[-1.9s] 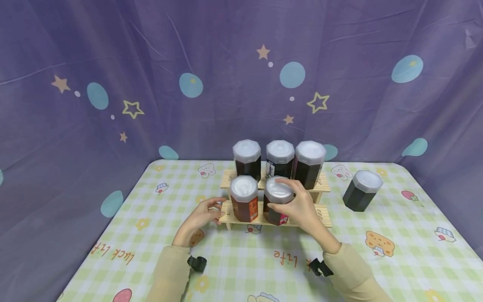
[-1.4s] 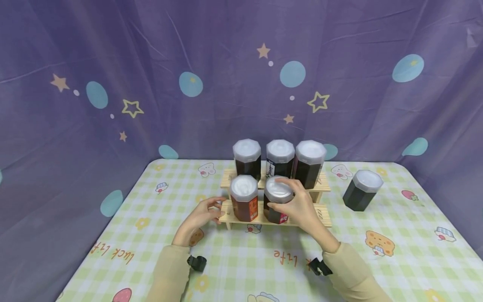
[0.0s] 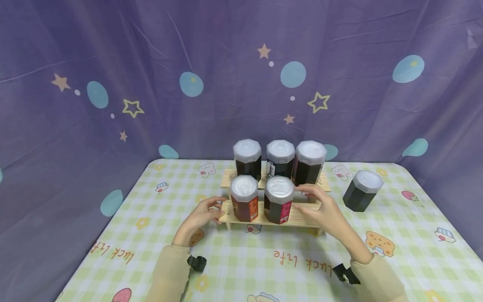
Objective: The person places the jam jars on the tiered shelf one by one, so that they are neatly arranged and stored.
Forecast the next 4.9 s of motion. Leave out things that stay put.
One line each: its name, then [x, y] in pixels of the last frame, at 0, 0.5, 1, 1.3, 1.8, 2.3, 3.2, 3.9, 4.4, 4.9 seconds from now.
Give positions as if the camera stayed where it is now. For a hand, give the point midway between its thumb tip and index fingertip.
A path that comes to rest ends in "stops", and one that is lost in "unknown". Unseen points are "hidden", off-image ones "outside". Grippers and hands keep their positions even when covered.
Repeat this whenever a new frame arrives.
right hand: [291, 198] [320, 193] [342, 189] [352, 184] [361, 183] [361, 181] [358, 181] stops

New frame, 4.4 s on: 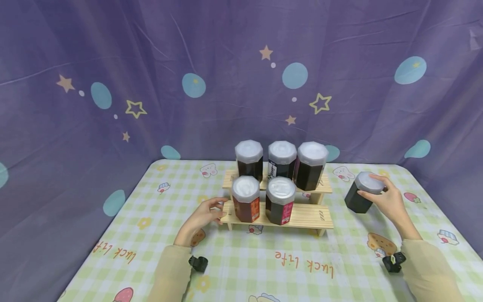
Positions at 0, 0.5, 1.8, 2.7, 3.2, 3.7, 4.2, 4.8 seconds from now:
black jam jar with silver lid: [365, 193] [364, 195] [358, 197] [335, 201] [324, 202] [318, 202] [314, 202] [312, 201]
right hand: [360, 182] [359, 183] [353, 187] [330, 191] [318, 191] [311, 192] [307, 192] [306, 192]

